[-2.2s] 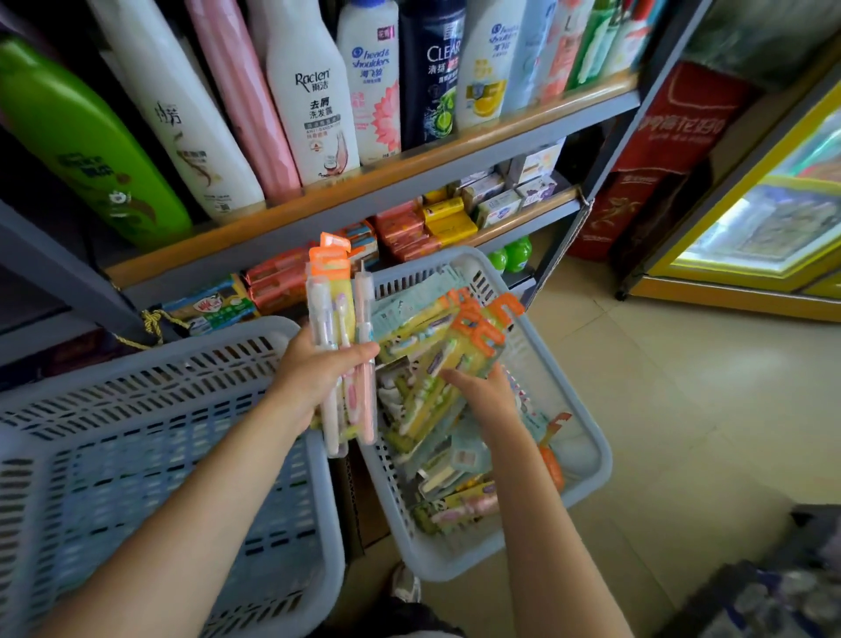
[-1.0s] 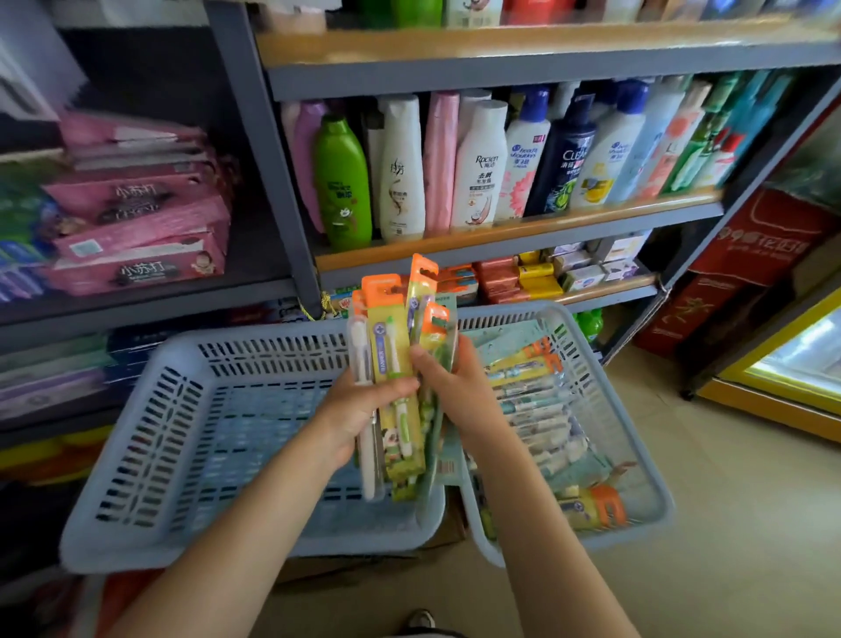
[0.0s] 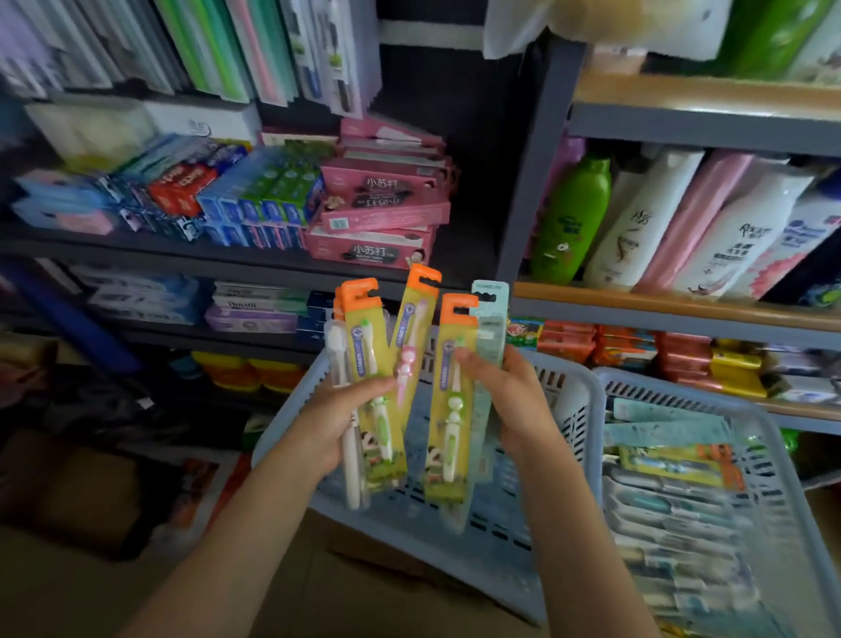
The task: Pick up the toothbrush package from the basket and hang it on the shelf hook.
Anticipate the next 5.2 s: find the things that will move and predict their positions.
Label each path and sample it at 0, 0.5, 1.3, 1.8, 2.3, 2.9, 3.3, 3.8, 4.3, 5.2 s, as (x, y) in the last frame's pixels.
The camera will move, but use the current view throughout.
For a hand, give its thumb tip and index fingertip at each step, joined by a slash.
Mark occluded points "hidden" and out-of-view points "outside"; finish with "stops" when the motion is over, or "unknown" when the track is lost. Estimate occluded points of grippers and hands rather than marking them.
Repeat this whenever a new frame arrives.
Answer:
yellow pack with pink toothbrush and teal back: (486, 375) (131, 331) outside outside outside outside outside outside outside outside
yellow pack with green toothbrush: (452, 401) (106, 378) outside outside outside outside outside outside outside outside
yellow pack with green toothbrush: (374, 388) (57, 368) outside outside outside outside outside outside outside outside
white toothbrush in slim clear case: (344, 414) (18, 354) outside outside hidden hidden hidden hidden hidden hidden
left hand: (401, 384)/(397, 366) (80, 358)/(113, 332) outside outside outside outside outside outside outside outside
right hand: (455, 348)/(456, 339) (76, 324)/(107, 297) outside outside outside outside outside outside outside outside

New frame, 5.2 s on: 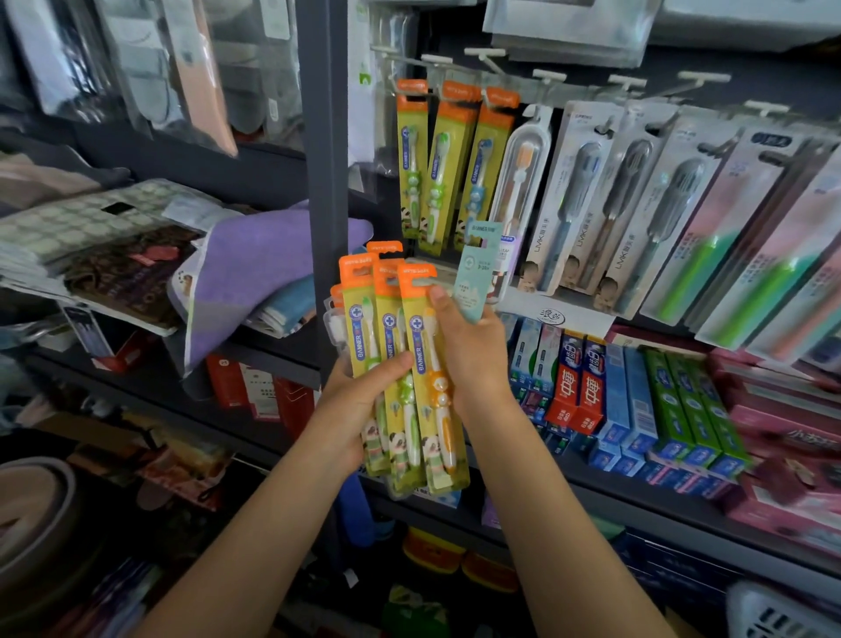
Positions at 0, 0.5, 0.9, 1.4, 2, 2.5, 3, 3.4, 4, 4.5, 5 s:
yellow pack with pink toothbrush and teal back: (474, 287) (453, 329) (464, 357) (432, 359) (447, 361) (449, 356) (464, 326) (462, 322) (422, 241) (397, 181) (407, 183)
yellow pack with orange toothbrush: (434, 379) (424, 378) (442, 383) (419, 395) (427, 380) (426, 360) (436, 329) hidden hidden hidden hidden
yellow pack with green toothbrush: (398, 381) hidden hidden hidden hidden hidden (413, 296) (417, 286) (347, 250) (319, 209) (320, 211)
yellow pack with green toothbrush: (364, 362) (372, 357) (396, 352) (382, 350) (393, 347) (383, 346) (384, 298) (388, 290) (296, 224) (268, 183) (270, 188)
left hand: (416, 362)/(405, 336) (413, 350)/(405, 335) (440, 346)/(436, 331) (420, 334)/(417, 321) (428, 327)/(422, 310) (424, 343)/(417, 318) (437, 315)/(414, 280) (440, 296)/(423, 270) (357, 235)/(327, 199) (328, 187)/(297, 158) (326, 189)/(299, 162)
right hand: (429, 287)/(427, 295) (448, 316)/(440, 326) (444, 318)/(456, 340) (432, 323)/(422, 334) (440, 324)/(423, 336) (451, 319)/(428, 327) (465, 288)/(445, 302) (448, 285)/(429, 291) (410, 213)/(404, 214) (368, 154)/(379, 158) (386, 164)/(391, 160)

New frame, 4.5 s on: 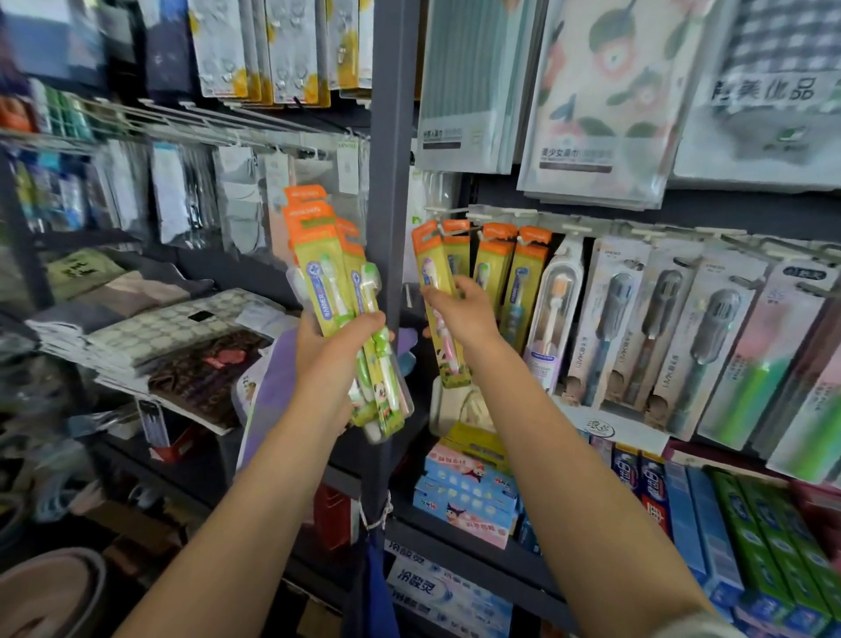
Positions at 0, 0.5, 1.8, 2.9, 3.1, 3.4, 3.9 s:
yellow pack with pink toothbrush and teal back: (442, 303) (450, 304) (454, 291) (458, 273) (459, 268) (459, 268) hidden
yellow pack with green toothbrush: (374, 335) (375, 337) (372, 356) (436, 326) (441, 341) (445, 312) (454, 296)
yellow pack with pink toothbrush: hidden hidden hidden (369, 333) (378, 324) (393, 329) (399, 300)
yellow pack with green toothbrush: (334, 316) (335, 319) (333, 337) (348, 349) (356, 349) (368, 345) (374, 338)
left hand: (383, 318)/(360, 294) (382, 319)/(361, 297) (384, 340)/(360, 322) (391, 361)/(370, 337) (398, 364)/(383, 337) (406, 360)/(385, 334) (411, 362)/(387, 336)
right hand: (417, 284)/(426, 284) (432, 291)/(437, 286) (436, 334)/(437, 352) (422, 346)/(424, 345) (435, 343)/(435, 342) (430, 307)/(436, 311) (450, 326)/(461, 348)

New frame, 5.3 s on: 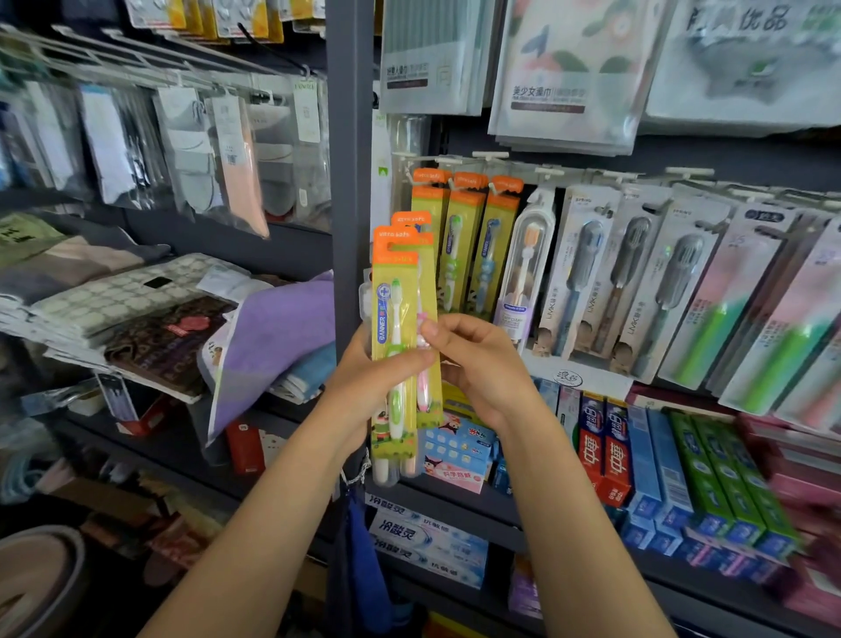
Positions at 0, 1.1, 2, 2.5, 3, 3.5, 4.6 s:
yellow pack with pink toothbrush: (423, 329) (434, 252) (424, 235) stops
pink toothbrush in slim clear case: hidden (378, 331) (421, 359) (436, 358) (542, 355) (734, 427) outside
yellow pack with green toothbrush: (394, 342) (344, 305) (387, 331) (387, 337) (442, 329) (588, 365) outside
left hand: (439, 357)/(421, 318) (385, 318)/(361, 289) (428, 349)/(416, 313) (425, 355)/(413, 321) (481, 347)/(467, 320) (624, 406)/(610, 379) outside
right hand: (414, 322)/(416, 336) (434, 252)/(431, 256) (416, 304)/(406, 310) (425, 317)/(429, 333) (530, 317)/(516, 318) (733, 394)/(706, 427) outside

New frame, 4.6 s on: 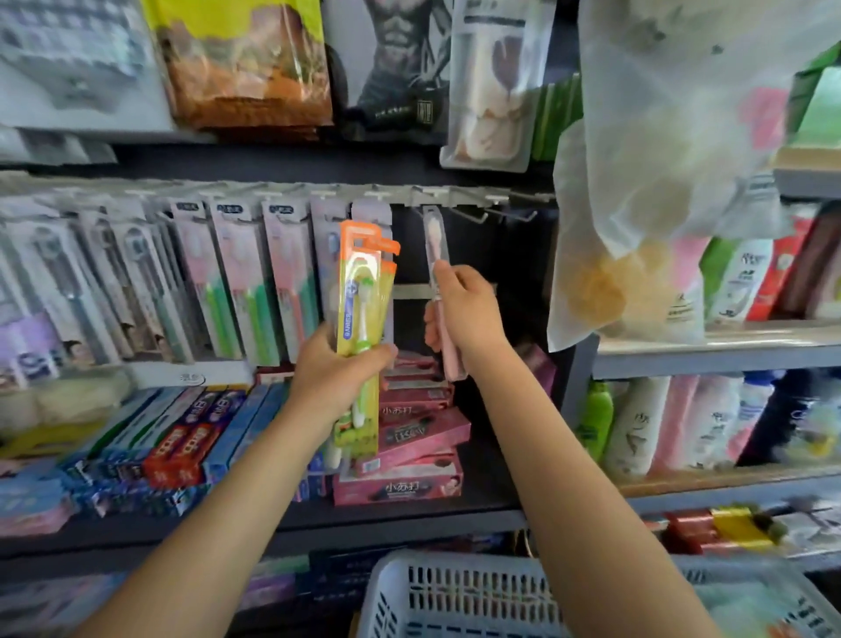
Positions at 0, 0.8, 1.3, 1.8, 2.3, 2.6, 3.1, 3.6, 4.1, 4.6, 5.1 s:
pink toothbrush in slim clear case: (444, 295) (429, 295) (397, 296) hidden hidden hidden hidden hidden hidden hidden hidden
yellow pack with green toothbrush: (357, 335) (349, 365) (198, 430) outside outside outside outside outside outside stops
left hand: (401, 349)/(382, 330) (386, 368)/(374, 360) (245, 452)/(238, 414) outside outside outside outside outside outside outside outside
right hand: (443, 262)/(432, 283) (428, 295)/(412, 331) (188, 415)/(228, 431) outside outside outside outside outside outside outside outside

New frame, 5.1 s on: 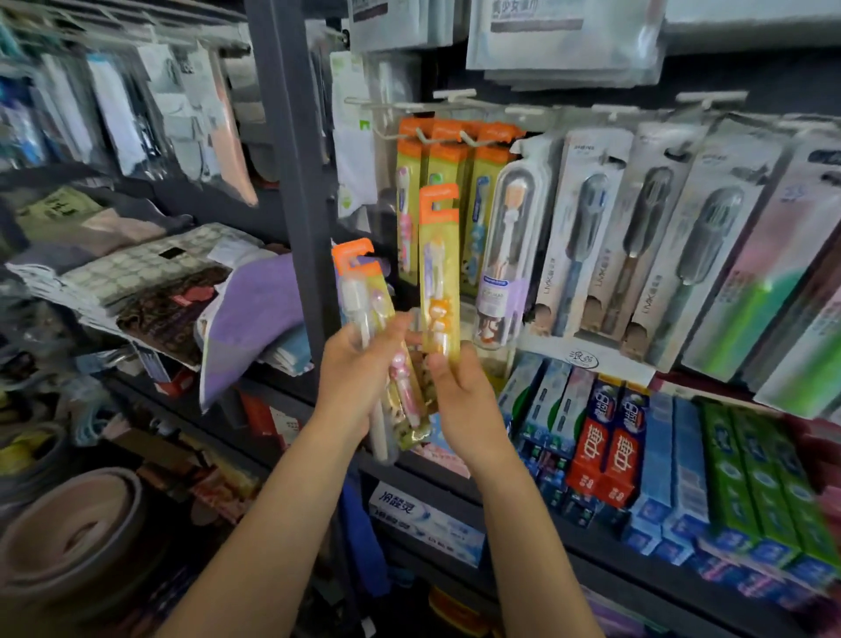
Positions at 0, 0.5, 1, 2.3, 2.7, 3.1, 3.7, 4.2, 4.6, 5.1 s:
yellow pack with orange toothbrush: (440, 283) (464, 241) (462, 229) (464, 165) hidden hidden hidden hidden hidden hidden
yellow pack with pink toothbrush: (392, 345) (346, 315) (308, 303) (397, 242) (424, 232) (436, 219) (420, 214) (420, 214) hidden hidden
white toothbrush in slim clear case: (369, 368) (344, 342) (324, 331) (322, 326) (327, 324) (337, 328) (350, 356) (400, 401) outside outside
left hand: (404, 314)/(406, 318) (373, 313)/(372, 298) (359, 303)/(363, 289) (327, 254)/(342, 282) (331, 256)/(348, 284) (343, 265)/(359, 286) (341, 314)/(351, 319) (393, 383)/(417, 377) outside outside
right hand: (433, 352)/(421, 350) (471, 289)/(455, 298) (455, 283)/(435, 298) (435, 278)/(432, 288) (453, 265)/(451, 276) (447, 295)/(436, 304) (357, 350)/(344, 368) (406, 422)/(387, 439) outside outside

